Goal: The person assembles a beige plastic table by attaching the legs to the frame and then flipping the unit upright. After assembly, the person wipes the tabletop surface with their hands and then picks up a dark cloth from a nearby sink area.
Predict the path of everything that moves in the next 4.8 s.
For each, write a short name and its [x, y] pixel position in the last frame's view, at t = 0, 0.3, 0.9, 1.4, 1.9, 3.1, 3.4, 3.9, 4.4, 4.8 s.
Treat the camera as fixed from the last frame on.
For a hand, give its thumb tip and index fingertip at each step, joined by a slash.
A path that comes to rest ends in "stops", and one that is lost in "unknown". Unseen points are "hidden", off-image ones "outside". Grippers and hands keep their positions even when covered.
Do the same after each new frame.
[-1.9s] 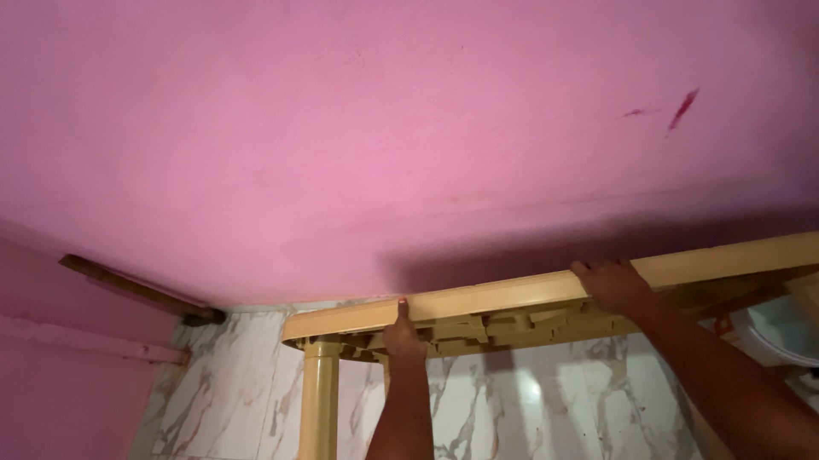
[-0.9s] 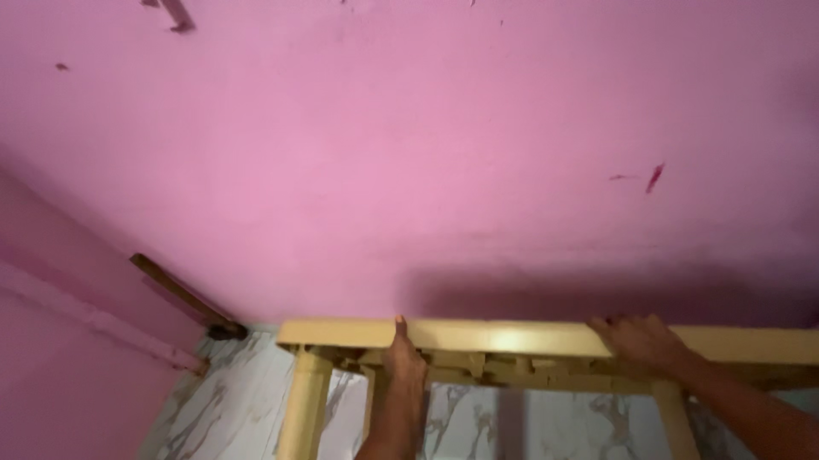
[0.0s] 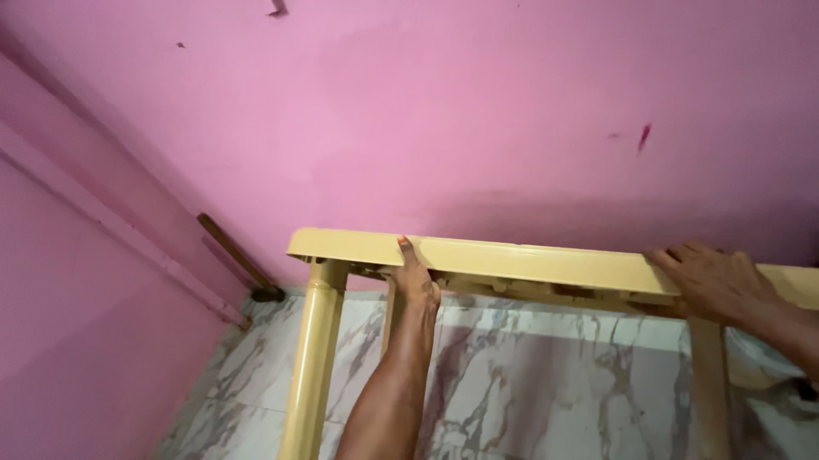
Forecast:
beige plastic table: [563, 279] [568, 298] [561, 299] [565, 296] [532, 342] outside outside outside outside [387, 457]
left hand: [402, 240]/[406, 241] [404, 238]/[414, 257] [399, 220]/[414, 240] [368, 302]/[384, 286] [316, 387]/[337, 364] outside outside outside outside outside
right hand: [676, 291]/[649, 248] [696, 277]/[652, 250] [688, 284]/[662, 249] [682, 357]/[641, 314] outside outside outside outside outside outside

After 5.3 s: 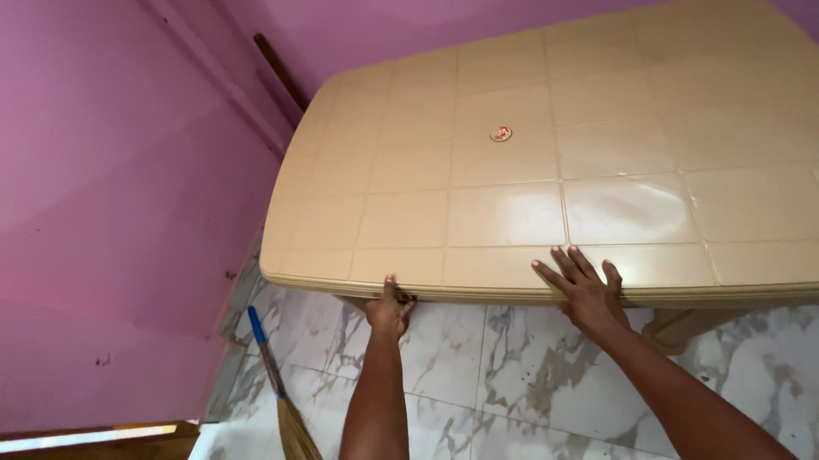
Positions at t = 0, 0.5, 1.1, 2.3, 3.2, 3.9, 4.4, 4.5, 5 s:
beige plastic table: [502, 137] [503, 132] [506, 130] [474, 129] stops
left hand: [390, 278]/[391, 283] [391, 258]/[383, 262] [388, 251]/[377, 255] [704, 228]/[682, 200] [720, 228]/[697, 191] [706, 226]/[687, 191] [713, 222]/[691, 187] [710, 223]/[691, 186] [700, 224]/[683, 188]
right hand: [563, 309]/[535, 263] [558, 290]/[532, 246] [562, 277]/[531, 240] [767, 241]/[759, 233] [729, 230]/[717, 193] [774, 140]/outside [756, 158]/[805, 102] [817, 120]/outside [707, 201]/[727, 165]

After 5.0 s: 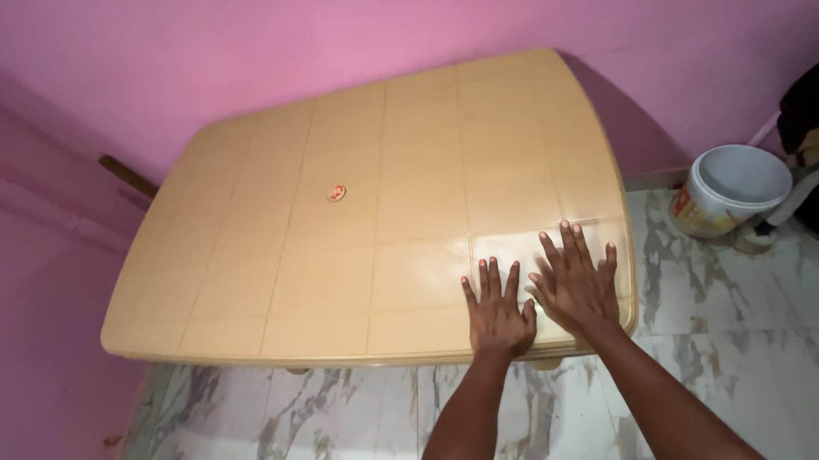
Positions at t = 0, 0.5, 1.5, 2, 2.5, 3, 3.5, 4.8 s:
left hand: [530, 303]/[512, 263] [533, 299]/[535, 283] outside/[102, 446] [118, 352]/[105, 348] [151, 291]/[128, 278] [152, 296]/[126, 282] [137, 298]/[118, 285] [127, 307]/[110, 294]
right hand: [536, 275]/[548, 234] [539, 300]/[544, 269] [228, 398]/[238, 385] [175, 331]/[169, 307] [168, 314]/[165, 286] [171, 318]/[166, 291] [139, 307]/[137, 274] [141, 302]/[149, 270]

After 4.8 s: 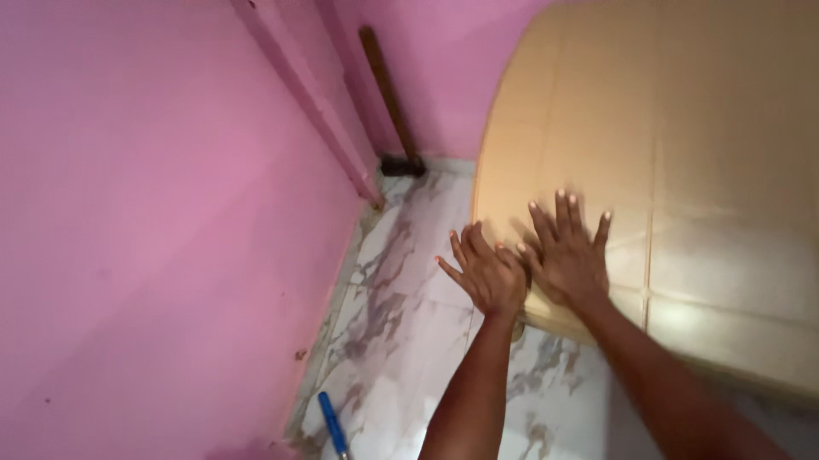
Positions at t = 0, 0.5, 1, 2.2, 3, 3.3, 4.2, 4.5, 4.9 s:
left hand: [503, 244]/[478, 219] [470, 163]/[416, 140] [492, 234]/[476, 214] [505, 287]/[460, 270] [467, 199]/[450, 181] [482, 122]/[461, 110] [530, 34]/[495, 32] [533, 19]/[496, 15] [535, 18]/[494, 19]
right hand: [521, 243]/[535, 200] [525, 239]/[537, 201] [516, 249]/[524, 213] [602, 346]/[591, 338] [671, 197]/[660, 175] [670, 102]/[661, 91] outside outside outside

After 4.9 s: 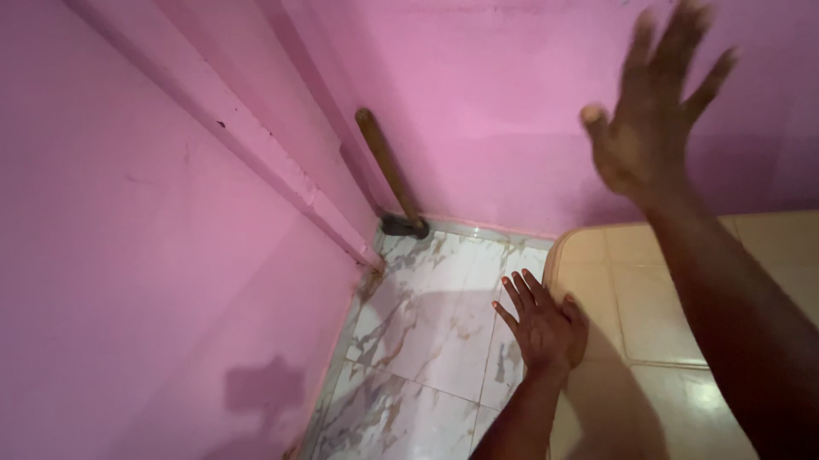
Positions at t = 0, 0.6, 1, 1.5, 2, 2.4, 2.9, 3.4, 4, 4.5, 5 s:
left hand: [569, 297]/[522, 273] [585, 291]/[539, 272] [594, 288]/[545, 267] [594, 295]/[548, 279] [567, 286]/[547, 276] [553, 283]/[544, 275] [571, 310]/[572, 284] [579, 424]/[564, 375] outside outside outside
right hand: [575, 129]/[633, 54] [554, 220]/[565, 214] [564, 199]/[581, 225] [558, 223]/[568, 196] [532, 206]/[554, 163] [554, 225]/[574, 185] [622, 403]/[615, 352] outside outside outside outside

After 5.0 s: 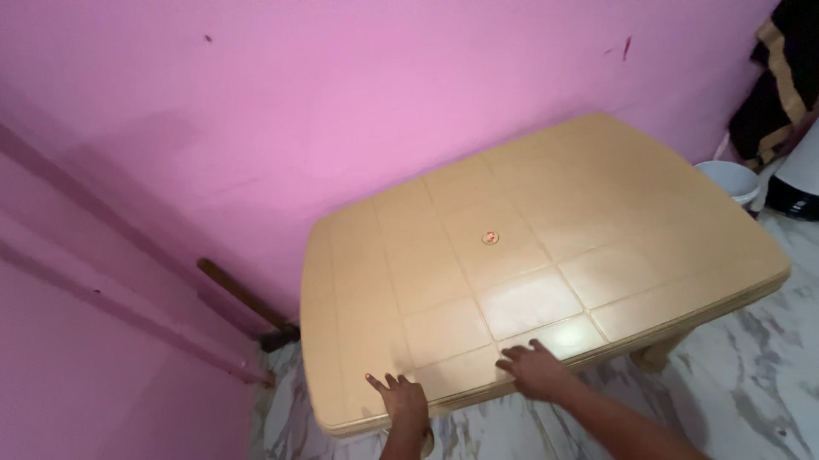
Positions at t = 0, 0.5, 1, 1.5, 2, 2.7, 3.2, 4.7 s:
left hand: [416, 409]/[409, 398] [493, 332]/[482, 319] [616, 226]/[603, 195] [599, 179]/[584, 154] [594, 189]/[576, 162] [602, 175]/[580, 167] [615, 153]/[585, 137] [618, 155]/[586, 143]
right hand: [518, 383]/[501, 363] [692, 267]/[670, 238] [791, 192]/[766, 154] [749, 158]/[725, 134] [672, 140]/[661, 124] [663, 140]/[684, 136] [655, 129]/[672, 122] [591, 114]/[599, 93]

